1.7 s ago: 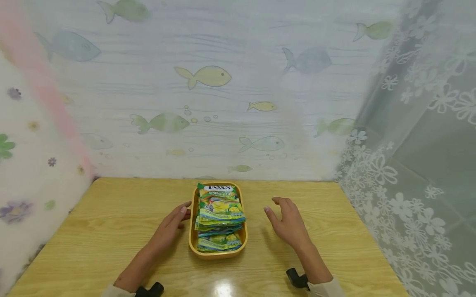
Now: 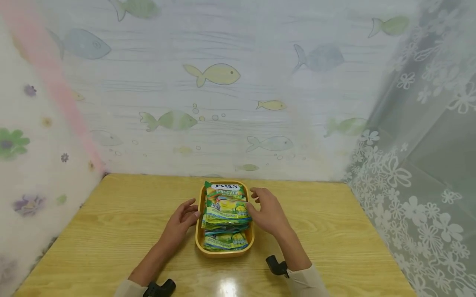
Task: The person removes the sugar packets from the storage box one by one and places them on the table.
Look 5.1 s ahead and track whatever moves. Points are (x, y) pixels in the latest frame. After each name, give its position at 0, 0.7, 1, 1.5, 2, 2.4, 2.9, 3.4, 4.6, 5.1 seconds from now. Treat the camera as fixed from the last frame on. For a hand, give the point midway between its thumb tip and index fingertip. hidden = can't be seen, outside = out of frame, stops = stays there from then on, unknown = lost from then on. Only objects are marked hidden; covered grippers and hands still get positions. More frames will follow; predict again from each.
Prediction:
green and yellow Fox's candy packet: (227, 202) (226, 202) (225, 202) (224, 203) (223, 202) (222, 203) (222, 201) (223, 200) (232, 194) (240, 191)
right hand: (246, 198) (240, 198) (238, 198) (230, 206) (230, 204) (227, 202) (229, 199) (231, 196) (242, 190) (248, 187)

